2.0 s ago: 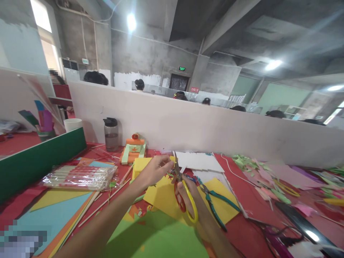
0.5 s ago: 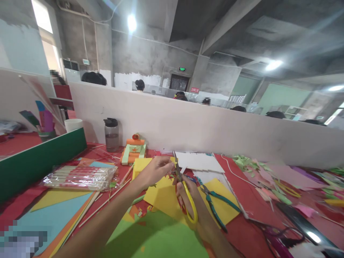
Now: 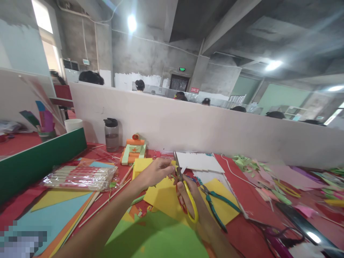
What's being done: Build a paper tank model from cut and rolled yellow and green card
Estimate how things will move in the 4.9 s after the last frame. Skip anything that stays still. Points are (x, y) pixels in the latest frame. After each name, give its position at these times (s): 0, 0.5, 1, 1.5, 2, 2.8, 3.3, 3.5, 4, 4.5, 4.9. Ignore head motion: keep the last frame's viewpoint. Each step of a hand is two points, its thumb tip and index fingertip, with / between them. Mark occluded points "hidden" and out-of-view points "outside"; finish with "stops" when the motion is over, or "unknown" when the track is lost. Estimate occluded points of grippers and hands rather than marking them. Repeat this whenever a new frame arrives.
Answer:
yellow and red handled scissors: (182, 186) (187, 182) (187, 183) (187, 184) (189, 183) (181, 187) stops
small yellow card star: (174, 164) (176, 177) (175, 177) (177, 177) (179, 173) (172, 160) (174, 162) stops
left hand: (175, 167)/(174, 176) (177, 182)/(174, 188) (175, 181)/(172, 185) (175, 175)/(173, 179) (178, 171)/(174, 177) (173, 161)/(168, 166) (175, 162)/(171, 167) (176, 162)/(172, 167) (177, 161)/(173, 167) (175, 159)/(172, 165) (175, 159)/(171, 165)
right hand: (176, 180)/(175, 186) (178, 177)/(180, 179) (178, 177)/(179, 181) (177, 178)/(180, 182) (179, 176)/(181, 180) (174, 182)/(173, 185) (175, 181)/(177, 191) (175, 182)/(177, 192) (175, 180)/(176, 190) (176, 180)/(173, 185) (176, 184)/(172, 188)

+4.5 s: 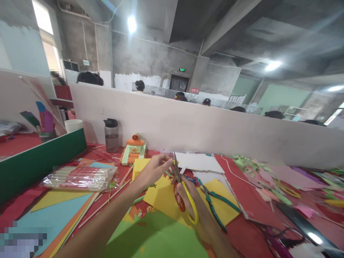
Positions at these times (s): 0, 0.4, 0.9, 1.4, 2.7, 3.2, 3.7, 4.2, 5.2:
small yellow card star: (175, 162) (174, 162) (174, 163) (174, 162) (176, 160) (175, 161) (175, 161) (175, 163) (153, 182)
left hand: (175, 159)/(172, 166) (175, 159)/(171, 166) (174, 160)/(172, 166) (174, 160)/(172, 165) (175, 163)/(171, 171) (175, 164)/(173, 173) (175, 164)/(172, 172) (176, 166)/(172, 175) (153, 190)/(154, 192)

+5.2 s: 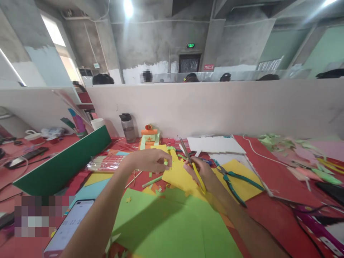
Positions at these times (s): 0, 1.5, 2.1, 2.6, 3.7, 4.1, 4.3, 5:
yellow and red handled scissors: (192, 165) (190, 167) (194, 163) (205, 161) (203, 171) (203, 173) (215, 169) (232, 175)
small yellow card star: (166, 163) (133, 198) stops
yellow card sheet with jagged cut edge: (181, 177) (181, 177) (181, 177) (181, 167) (178, 175) (177, 179) (174, 173) (176, 196)
left hand: (167, 169)/(168, 171) (133, 189)/(134, 188) (166, 174)/(164, 174) (163, 168)/(165, 164) unknown
right hand: (185, 165)/(186, 166) (184, 167)/(186, 169) (187, 164)/(187, 164) (195, 157)/(197, 158) (195, 164)/(196, 166) (203, 169)/(201, 166) (213, 166)/(211, 162) (202, 166)/(199, 161)

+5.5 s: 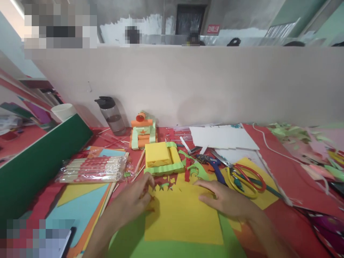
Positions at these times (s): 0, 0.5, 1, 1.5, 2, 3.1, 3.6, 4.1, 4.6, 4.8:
yellow card sheet with jagged cut edge: (183, 214) (192, 225) (184, 227) stops
light green pen: (160, 186) (164, 180) (168, 175) (194, 197) (203, 181) (197, 190) (197, 193) (197, 193) (199, 189) (198, 190)
right hand: (201, 196)/(194, 182) (199, 191)/(191, 180) (193, 190)/(195, 180) (182, 201)/(173, 187) (195, 178)/(191, 182) (186, 191)/(189, 194) (186, 197)/(189, 200) (186, 196)/(190, 199) (188, 190)/(192, 194) (186, 191)/(191, 195)

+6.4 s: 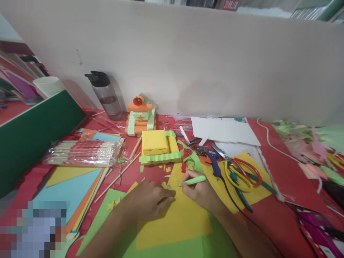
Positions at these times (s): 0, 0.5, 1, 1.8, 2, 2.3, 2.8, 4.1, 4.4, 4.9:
light green pen: (193, 181) (205, 173) (202, 172) (189, 180) (188, 179) (185, 178) (186, 180) (185, 185) (185, 188) (179, 179)
left hand: (169, 196)/(165, 206) (169, 192)/(168, 197) (161, 177)/(167, 170) (166, 179)/(172, 176) (165, 179)/(171, 175) (165, 178)/(171, 174) (166, 182)/(171, 177) (172, 188)/(174, 186) (174, 191)/(177, 190) (163, 185)/(172, 181)
right hand: (182, 183)/(187, 187) (189, 171)/(192, 176) (192, 171)/(190, 172) (184, 182)/(181, 180) (185, 180)/(180, 178) (184, 181)/(181, 183) (183, 182)/(182, 173) (178, 184)/(179, 184) (178, 187)/(180, 187) (182, 182)/(181, 181)

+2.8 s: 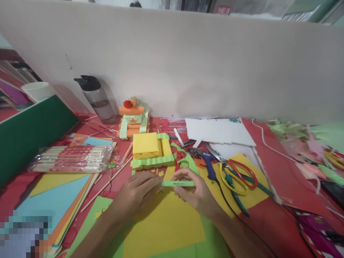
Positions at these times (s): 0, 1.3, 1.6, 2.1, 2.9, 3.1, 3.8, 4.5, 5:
yellow and red handled scissors: (232, 173) (232, 173) (232, 173) (232, 173) (232, 173) (232, 173) (232, 173) (234, 169) (273, 151)
yellow card sheet with jagged cut edge: (166, 219) (166, 219) (166, 219) (166, 219) (166, 219) (166, 219) (176, 212) (176, 206) (140, 148)
light green pen: (178, 184) (176, 190) (177, 193) (171, 184) (160, 175) (155, 172) (142, 178) stops
left hand: (156, 187)/(162, 181) (162, 193)/(165, 192) (165, 197)/(168, 196) (154, 190)/(164, 186) (147, 178)/(154, 181) (147, 176)/(150, 176) (166, 200)/(172, 182) (162, 184)/(165, 183) (148, 116)/(144, 115)
right hand: (175, 186)/(174, 177) (169, 189)/(170, 189) (170, 192)/(172, 192) (173, 187)/(173, 186) (178, 181)/(173, 178) (190, 168)/(189, 164) (212, 161)/(210, 158) (234, 169)/(229, 157) (253, 141)/(205, 127)

